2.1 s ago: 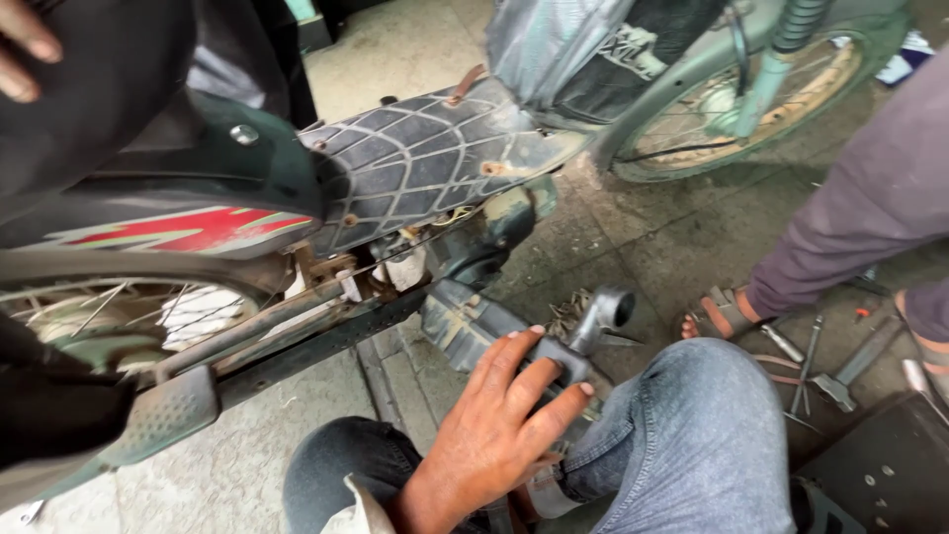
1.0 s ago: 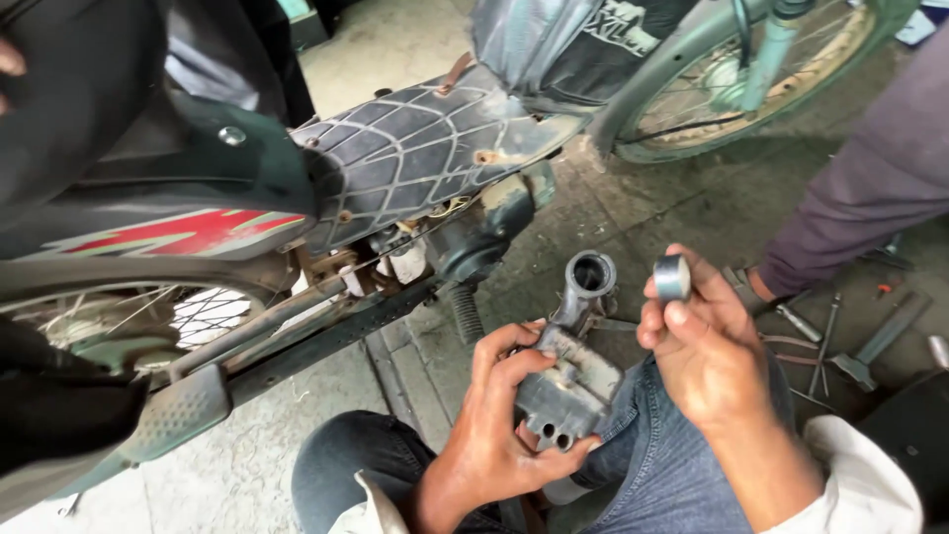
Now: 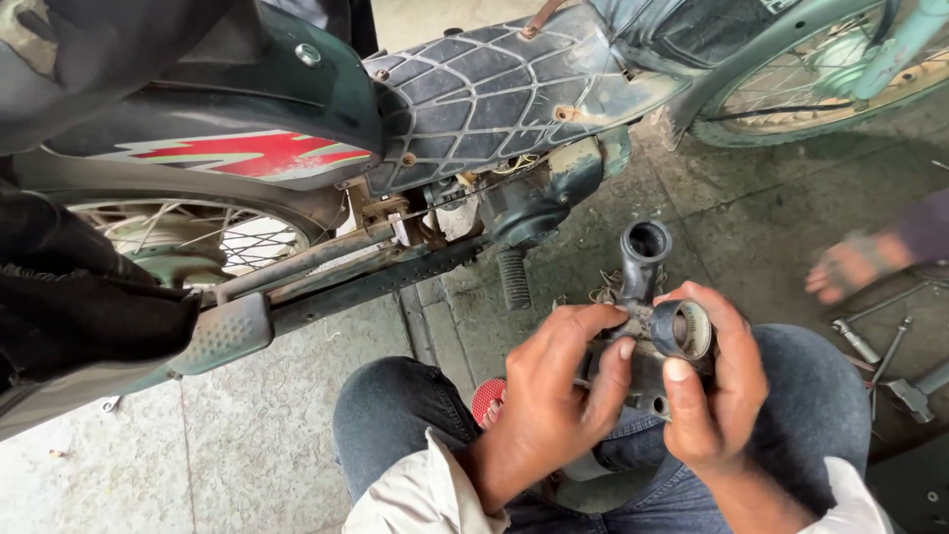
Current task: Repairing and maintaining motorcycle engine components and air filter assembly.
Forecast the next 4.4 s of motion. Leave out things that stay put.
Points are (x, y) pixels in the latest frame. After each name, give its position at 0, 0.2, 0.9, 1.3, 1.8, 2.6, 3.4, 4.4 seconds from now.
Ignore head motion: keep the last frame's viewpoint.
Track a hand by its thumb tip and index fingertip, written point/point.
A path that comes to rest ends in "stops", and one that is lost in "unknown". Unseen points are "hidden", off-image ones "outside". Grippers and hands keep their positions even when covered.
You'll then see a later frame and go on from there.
black plastic air filter box: (630, 371) (637, 383) (633, 389) stops
black rubber elbow hose: (642, 255) (639, 263) (645, 268) (637, 270) (643, 267) (632, 273) (638, 274) (653, 274)
roll of black electrical tape: (681, 329) (673, 336) (665, 343) (659, 345) (672, 339) (649, 347) (656, 327) (655, 345)
left hand: (625, 339)/(613, 313) (633, 354)/(627, 321) (629, 362)/(620, 334) (633, 369)/(614, 339) (624, 360)/(615, 338) (625, 351)/(603, 339) (625, 357)/(611, 330) (614, 334)/(600, 330)
right hand: (675, 361)/(694, 291) (667, 366)/(677, 294) (655, 371)/(674, 305) (649, 373)/(664, 309) (660, 371)/(671, 306) (644, 376)/(654, 318) (650, 352)/(655, 346) (651, 366)/(660, 363)

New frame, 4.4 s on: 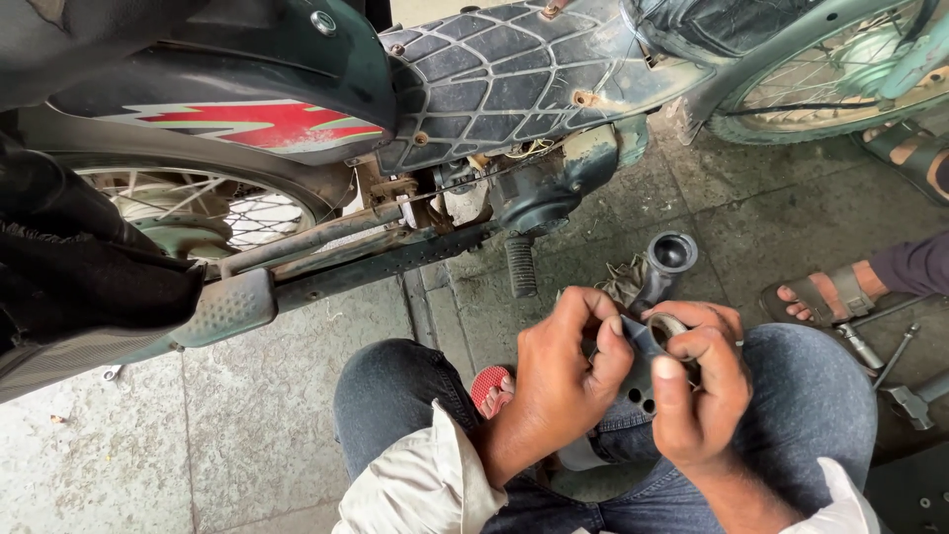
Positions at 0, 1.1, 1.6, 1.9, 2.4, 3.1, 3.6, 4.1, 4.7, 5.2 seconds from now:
black plastic air filter box: (635, 377) (652, 380) (662, 394) (658, 391) (650, 392) (637, 379) (642, 380) (641, 382) (626, 372) (618, 353)
black rubber elbow hose: (666, 264) (732, 313) (746, 352) (739, 347) (733, 344) (712, 320) (715, 320) (710, 320) (679, 293) (659, 272)
roll of black electrical tape: (664, 335) (674, 306) (681, 311) (674, 310) (671, 311) (663, 305) (668, 303) (661, 303) (661, 336) (650, 348)
left hand: (622, 323)/(608, 318) (671, 420)/(641, 314) (684, 451)/(673, 321) (675, 444)/(663, 312) (662, 443)/(667, 329) (652, 428)/(642, 310) (673, 430)/(651, 312) (660, 417)/(646, 315) (645, 391)/(630, 314) (637, 388)/(625, 294)
right hand: (659, 357)/(668, 354) (763, 312)/(750, 301) (715, 330)/(702, 318) (707, 342)/(702, 324) (699, 344)/(687, 324) (686, 351)/(672, 295) (681, 353)/(680, 298) (673, 349)/(674, 296) (660, 349)/(665, 331) (648, 379)/(641, 347)

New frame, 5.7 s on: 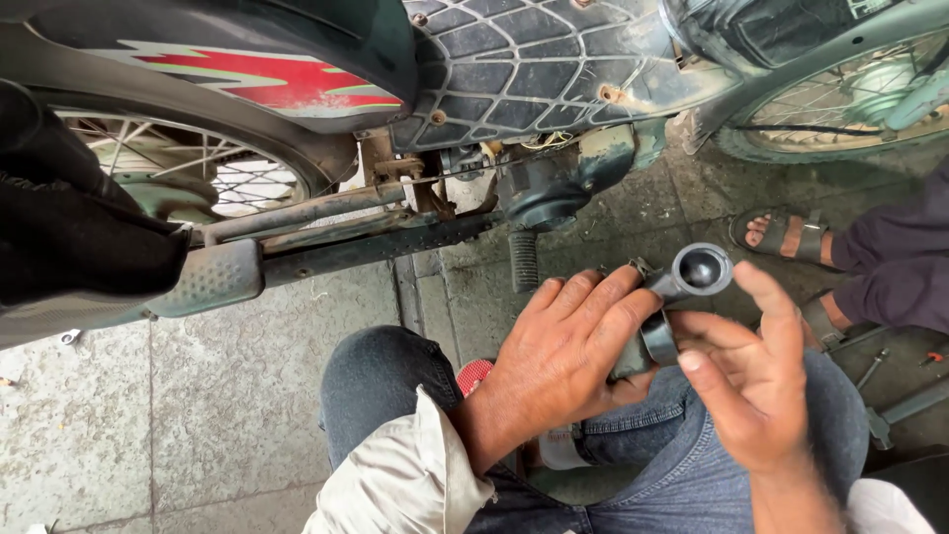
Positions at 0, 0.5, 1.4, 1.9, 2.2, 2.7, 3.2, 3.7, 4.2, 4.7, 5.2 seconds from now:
black plastic air filter box: (626, 353) (637, 372) (638, 369) (633, 361) (654, 382) (526, 351) (492, 319) (550, 240) stops
black rubber elbow hose: (691, 274) (700, 303) (707, 324) (702, 319) (700, 314) (804, 328) (766, 378) (732, 352) (716, 348) (700, 347) (694, 340)
roll of black electrical tape: (658, 338) (658, 351) (654, 345) (650, 335) (653, 347) (749, 368) (693, 413) (659, 362) (644, 336) (636, 347) (635, 343)
left hand: (639, 377)/(649, 286) (673, 401)/(659, 309) (673, 380)/(652, 318) (674, 366)/(633, 298) (676, 425)/(649, 287) (563, 378)/(560, 314) (542, 339)/(535, 322) (675, 348)/(694, 325) (678, 360)/(683, 327) (689, 362)/(675, 328) (691, 355)/(677, 319)
right hand: (691, 358)/(738, 276) (689, 371)/(735, 275) (672, 365)/(737, 299) (665, 358)/(735, 298) (670, 350)/(738, 288) (768, 351)/(847, 312) (724, 380)/(835, 372) (693, 351)/(772, 349) (702, 361)/(725, 330) (719, 350)/(720, 333) (712, 349)/(721, 324)

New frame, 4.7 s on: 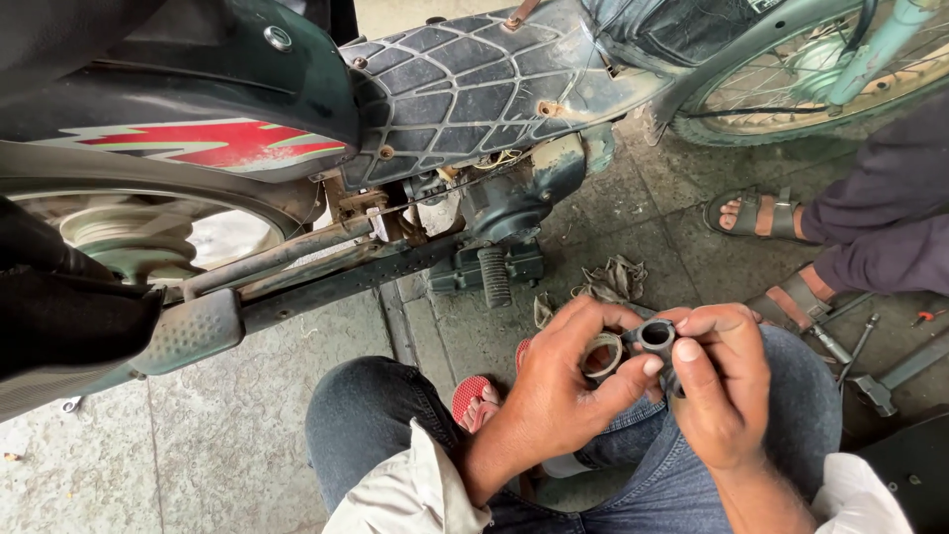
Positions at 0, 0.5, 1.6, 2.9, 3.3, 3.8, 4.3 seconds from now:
black rubber elbow hose: (664, 347) (657, 342) (662, 354) (671, 360) (693, 366) stops
roll of black electrical tape: (601, 356) (598, 353) (601, 365) (596, 367) (595, 375) stops
left hand: (651, 365)/(635, 333) (652, 358)/(635, 324) (649, 375)/(654, 331) (650, 367)/(651, 319) (639, 358)/(649, 341) (638, 347)/(647, 335) (638, 369)/(656, 335)
right hand: (686, 347)/(686, 331) (678, 347)/(683, 322) (675, 358)/(679, 343) (653, 374)/(692, 341) (680, 388)/(700, 351) (701, 398)/(700, 354) (672, 381)/(701, 329)

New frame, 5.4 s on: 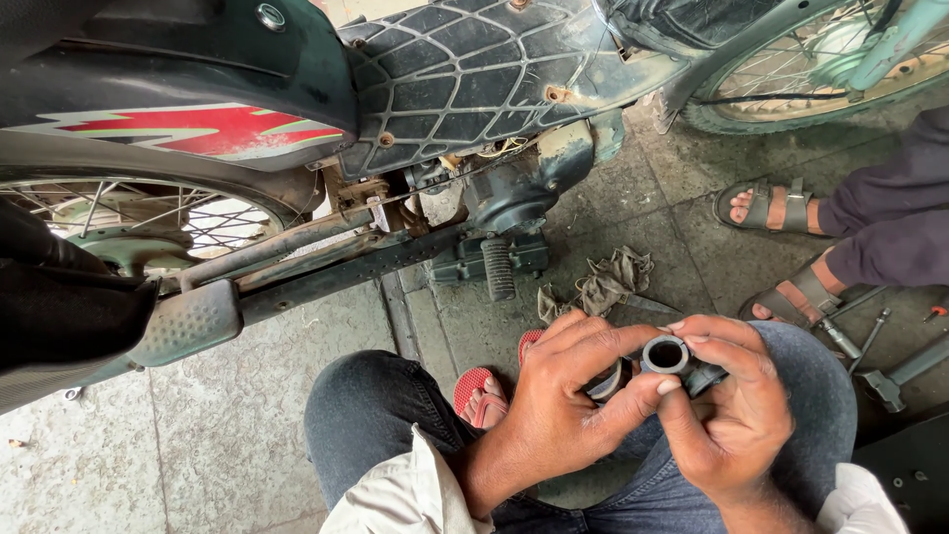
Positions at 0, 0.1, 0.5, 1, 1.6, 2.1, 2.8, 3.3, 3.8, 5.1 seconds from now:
black rubber elbow hose: (684, 365) (684, 366) (686, 366) (675, 357) (674, 344) (668, 334) (649, 280) (655, 293) (674, 304) (682, 300)
roll of black electrical tape: (603, 381) (602, 383) (608, 387) (604, 382) (611, 364) (618, 355) (629, 335) (614, 340) (633, 353) (650, 353)
left hand: (668, 389)/(656, 337) (666, 391)/(656, 339) (662, 384)/(653, 345) (661, 374)/(649, 336) (653, 360)/(639, 330) (658, 358)/(637, 318) (625, 324)/(601, 310) (635, 332)/(597, 282) (631, 327)/(630, 284) (639, 339)/(614, 315)
right hand: (664, 376)/(696, 342) (666, 377)/(697, 343) (665, 373)/(699, 343) (658, 362)/(691, 335) (678, 357)/(683, 322) (666, 348)/(671, 316) (636, 359)/(631, 336) (617, 363)/(622, 340) (644, 373)/(631, 362) (658, 381)/(708, 331)

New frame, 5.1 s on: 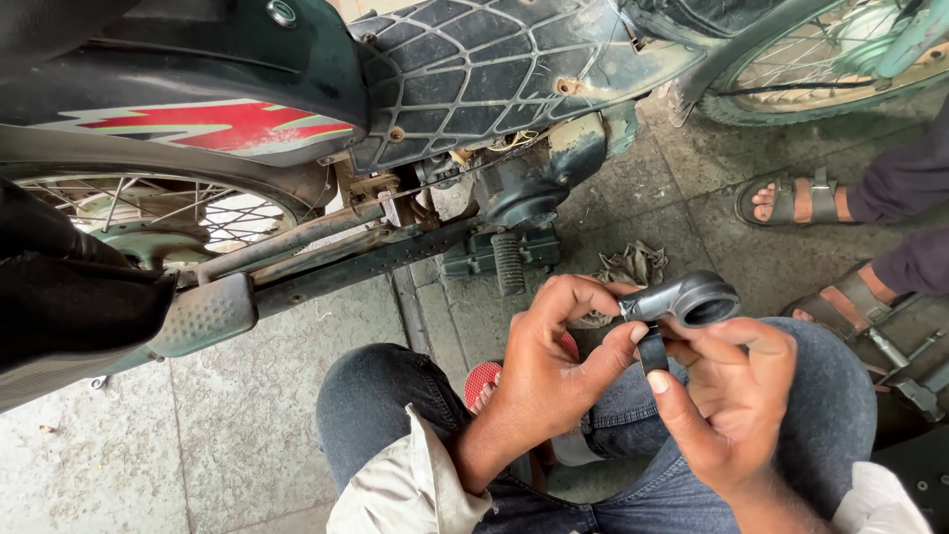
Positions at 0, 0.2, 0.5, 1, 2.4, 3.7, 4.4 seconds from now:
black rubber elbow hose: (682, 297) (682, 296) (679, 297) (662, 300) (662, 301) (657, 322) (670, 380)
roll of black electrical tape: (651, 350) (649, 343) (647, 341) (633, 338) (637, 348) (633, 346) (662, 348)
left hand: (639, 336)/(613, 312) (639, 335)/(621, 314) (630, 327)/(630, 308) (604, 299)/(620, 301) (614, 307)/(623, 296) (617, 307)/(621, 317) (617, 344)/(640, 335)
right hand: (659, 379)/(710, 328) (656, 373)/(697, 306) (649, 373)/(687, 310) (633, 370)/(660, 333) (651, 381)/(631, 358) (671, 363)/(647, 337) (693, 375)/(678, 335)

